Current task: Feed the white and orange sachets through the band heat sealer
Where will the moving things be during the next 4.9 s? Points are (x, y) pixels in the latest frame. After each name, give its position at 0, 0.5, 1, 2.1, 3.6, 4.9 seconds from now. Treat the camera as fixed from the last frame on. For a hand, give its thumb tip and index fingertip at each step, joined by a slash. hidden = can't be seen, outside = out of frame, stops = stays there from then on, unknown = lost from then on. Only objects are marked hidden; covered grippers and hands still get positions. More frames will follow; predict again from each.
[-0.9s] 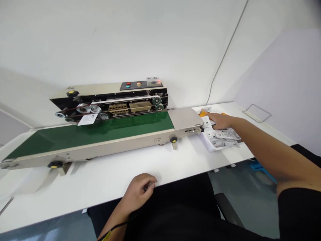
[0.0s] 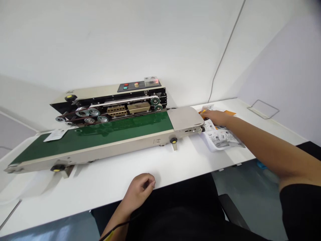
bunch of white and orange sachets: (205, 114) (206, 113) (216, 105) (155, 175) (156, 165) (156, 165)
orange sachet: hidden hidden hidden (153, 191) (148, 192) (50, 138)
left hand: (153, 182)/(153, 187) (153, 182)/(152, 188) (153, 183)/(152, 188) (151, 184)/(142, 166) (140, 195)/(146, 195) (143, 192)/(144, 180)
right hand: (207, 122)/(198, 117) (209, 114)/(202, 112) (218, 106)/(220, 102) (157, 178)/(151, 177) (157, 183)/(154, 183) (164, 113)/(165, 110)

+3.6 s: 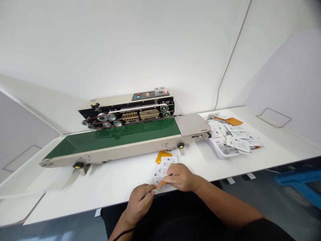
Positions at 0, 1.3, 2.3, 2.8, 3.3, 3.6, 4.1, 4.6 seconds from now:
orange sachet: (160, 185) (96, 132) stops
white sachet: hidden (164, 175) (164, 172) (165, 175) (172, 174) (173, 174) (161, 177) (176, 110)
left hand: (150, 194)/(155, 193) (153, 191)/(154, 179) (159, 179)/(160, 170) (159, 180)/(161, 169) (163, 185)/(160, 167) (163, 185)/(161, 168) (158, 184)/(159, 187) (156, 184)/(158, 187)
right hand: (166, 182)/(163, 183) (172, 118)/(174, 116) (171, 176)/(164, 175) (167, 181)/(159, 171) (178, 177)/(171, 170) (177, 173)/(174, 166) (166, 178)/(163, 177) (178, 115)/(177, 110)

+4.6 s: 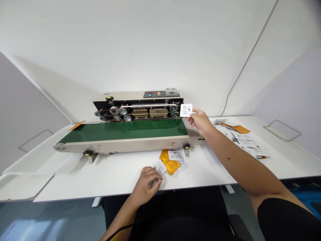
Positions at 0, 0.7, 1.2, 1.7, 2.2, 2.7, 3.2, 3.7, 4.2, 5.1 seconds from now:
white sachet: (186, 110) (175, 116) (173, 115) (157, 116) (157, 116) (157, 116) (157, 116) (157, 116) (157, 116) hidden
white sachet: (160, 167) (160, 167) (160, 167) (162, 171) (162, 176) (162, 177) (163, 190) (186, 116) (176, 117) (163, 116)
left hand: (160, 179)/(162, 182) (159, 181)/(161, 183) (160, 181)/(162, 183) (162, 180)/(164, 166) (155, 180)/(160, 177) (155, 179)/(154, 178) (158, 181)/(155, 181) (156, 180)/(155, 174) (156, 181)/(157, 180) (159, 183)/(159, 184)
right hand: (188, 116)/(187, 111) (180, 120)/(178, 116) (176, 117)/(176, 114) (169, 169)/(165, 167) (164, 179)/(159, 176) (166, 173)/(164, 171) (169, 189)/(163, 189) (188, 120)/(188, 118) (181, 119)/(180, 117) (172, 167)/(163, 162)

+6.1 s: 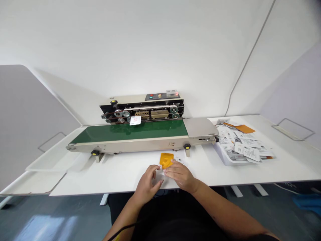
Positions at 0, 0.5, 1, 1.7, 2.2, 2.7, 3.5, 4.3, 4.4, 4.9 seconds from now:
white sachet: (165, 170) (163, 178) (165, 182) (186, 114) (176, 117) (116, 122) stops
orange sachet: (171, 167) (171, 167) (171, 167) (171, 167) (171, 167) (171, 167) (170, 180) (165, 177) (165, 177) (170, 149)
left hand: (160, 180)/(161, 169) (160, 180)/(161, 171) (158, 178)/(156, 178) (155, 179)/(155, 171) (156, 180)/(157, 176) (156, 179)/(157, 177) (160, 181)/(162, 177) (159, 179)/(161, 172) (160, 180)/(161, 174) (158, 182)/(158, 169)
right hand: (170, 176)/(163, 177) (166, 178)/(159, 171) (166, 180)/(161, 172) (191, 119)/(190, 115) (178, 121)/(177, 119) (176, 130)/(174, 123) (169, 194)/(162, 181) (170, 179)/(164, 171) (170, 178)/(165, 171) (174, 147)/(177, 149)

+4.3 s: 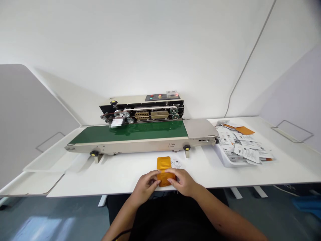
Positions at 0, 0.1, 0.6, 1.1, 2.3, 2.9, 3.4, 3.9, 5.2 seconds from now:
orange sachet: (165, 179) (165, 178) (170, 151) (179, 117) (160, 120) stops
orange sachet: (164, 162) (164, 162) (164, 162) (164, 162) (164, 162) (160, 166) (158, 171) (158, 173) (168, 163)
left hand: (159, 181)/(161, 173) (159, 182)/(161, 175) (158, 183)/(157, 171) (157, 184)/(159, 174) (156, 182)/(158, 182) (154, 176)/(156, 175) (153, 173)/(153, 167) (152, 173)/(150, 169) (155, 177)/(153, 170)
right hand: (169, 181)/(164, 172) (170, 179)/(165, 173) (174, 148)/(177, 150) (182, 118)/(186, 118) (165, 167)/(161, 163) (165, 168)/(157, 166) (164, 170)/(160, 162) (165, 167)/(163, 163) (171, 158)/(168, 157)

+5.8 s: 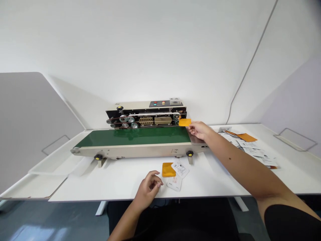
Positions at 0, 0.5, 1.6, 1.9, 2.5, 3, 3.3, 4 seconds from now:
orange sachet: (185, 123) (139, 125) (139, 125) (139, 125) (139, 125) (139, 125) (139, 125) hidden
orange sachet: (169, 169) (169, 169) (169, 169) (168, 171) (169, 176) (167, 185) (166, 189) (189, 121)
left hand: (160, 182)/(159, 175) (160, 182)/(160, 176) (162, 182)/(163, 176) (161, 182)/(163, 174) (162, 181)/(161, 169) (159, 182)/(159, 182) (160, 183)/(159, 185) (160, 184)/(160, 177)
right hand: (188, 127)/(190, 125) (183, 126)/(183, 121) (171, 178)/(166, 170) (171, 176)/(166, 175) (171, 177)/(164, 174) (170, 183)/(166, 179) (171, 185)/(167, 183) (192, 125)/(193, 122)

